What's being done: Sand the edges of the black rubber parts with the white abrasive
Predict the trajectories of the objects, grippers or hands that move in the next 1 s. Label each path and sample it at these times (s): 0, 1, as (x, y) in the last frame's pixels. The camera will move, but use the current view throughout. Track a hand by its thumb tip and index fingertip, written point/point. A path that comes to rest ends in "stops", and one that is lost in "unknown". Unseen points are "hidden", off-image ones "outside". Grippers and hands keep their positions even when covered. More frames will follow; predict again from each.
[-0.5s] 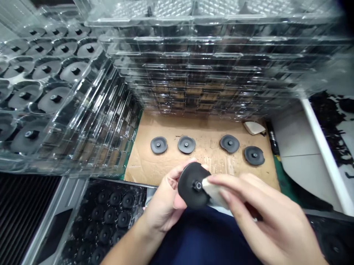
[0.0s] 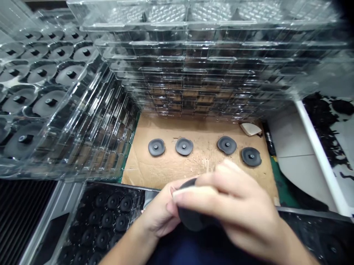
black rubber disc: (194, 206) (195, 194)
white triangular abrasive pad: (185, 191) (204, 169)
left hand: (196, 201)/(208, 184) (206, 217)/(169, 170)
right hand: (208, 200)/(181, 200) (219, 185)/(212, 172)

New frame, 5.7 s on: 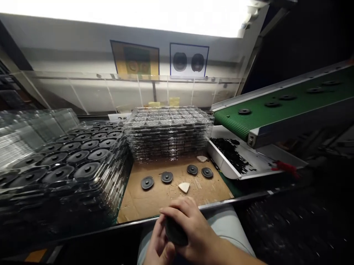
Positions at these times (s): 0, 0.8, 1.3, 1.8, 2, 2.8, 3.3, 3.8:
black rubber disc: (176, 230) (164, 204) (173, 185) (179, 173) (178, 169) (172, 173) (171, 167) (170, 168)
white triangular abrasive pad: (184, 187) (184, 187) (184, 187) (184, 187) (184, 187) (186, 188) (180, 174) (179, 181)
black rubber disc: (244, 112) (244, 112) (240, 106) (236, 101) (216, 131) (201, 173) stops
left hand: (167, 237)/(167, 207) (155, 211)/(154, 197) unknown
right hand: (170, 240)/(159, 211) (185, 182)/(178, 163) (234, 93)/(232, 101) (233, 95)/(235, 101) (213, 138)/(210, 127) (185, 188)/(181, 181) (181, 170)/(177, 167) (181, 177)/(174, 172)

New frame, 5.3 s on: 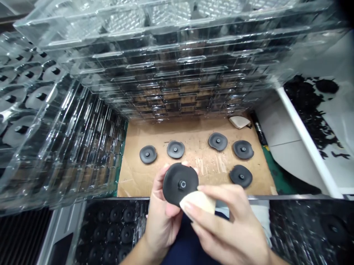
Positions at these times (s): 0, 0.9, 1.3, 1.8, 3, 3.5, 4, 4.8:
black rubber disc: (181, 185) (175, 184) (174, 173) (188, 176) hidden (210, 222) (200, 201) (191, 190)
white triangular abrasive pad: (197, 204) (186, 196) (213, 189) (207, 170) hidden (201, 175) (199, 166) (194, 203)
left hand: (183, 199)/(169, 166) (177, 197)/(168, 166) (165, 183)/(164, 155) (179, 178)/(182, 158) unknown
right hand: (203, 199)/(190, 191) (191, 196)/(175, 185) (213, 190)/(204, 181) (208, 179)/(203, 164) (211, 213)/(184, 224) (202, 170)/(194, 167) (199, 169)/(199, 160) (195, 204)/(179, 200)

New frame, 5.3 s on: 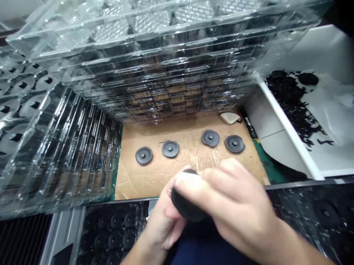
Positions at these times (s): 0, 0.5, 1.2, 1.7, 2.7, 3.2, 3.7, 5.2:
black rubber disc: (189, 197) (189, 201) (188, 196) (186, 194) (184, 191) (187, 195) hidden (190, 197)
white triangular abrasive pad: (187, 179) (200, 160) (190, 183) (176, 179) (173, 201) (205, 194) (185, 203) (216, 176)
left hand: (187, 183)/(193, 171) (175, 213)/(192, 176) (179, 198)/(191, 174) unknown
right hand: (204, 193)/(185, 188) (207, 164)/(194, 159) (200, 188)/(179, 192) (203, 197)/(181, 189) (191, 215)/(171, 205) (211, 201)/(192, 193) (195, 202)/(180, 206) (220, 177)/(214, 171)

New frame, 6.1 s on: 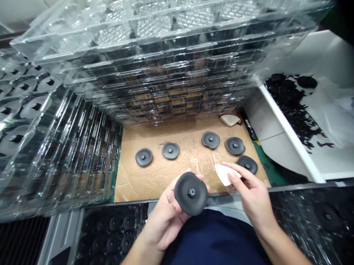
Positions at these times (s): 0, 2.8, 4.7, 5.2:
black rubber disc: (191, 194) (180, 196) (180, 195) (175, 195)
white triangular abrasive pad: (226, 174) (193, 161) (204, 170) (157, 214)
left hand: (182, 201)/(189, 173) (174, 206)/(182, 174) (171, 203)/(187, 175) unknown
right hand: (228, 173)/(222, 165) (201, 164)/(186, 164) (208, 174)/(200, 166) (184, 216)/(159, 222)

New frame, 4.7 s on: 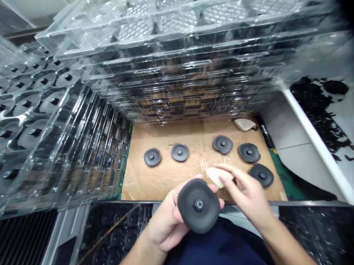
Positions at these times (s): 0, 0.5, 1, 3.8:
black rubber disc: (199, 205) (193, 205) (187, 204) hidden
white triangular abrasive pad: (218, 177) (179, 229) (212, 171) (197, 167)
right hand: (222, 181)/(213, 172) (214, 238)/(179, 236) (218, 174)/(205, 169) (210, 177)/(190, 176)

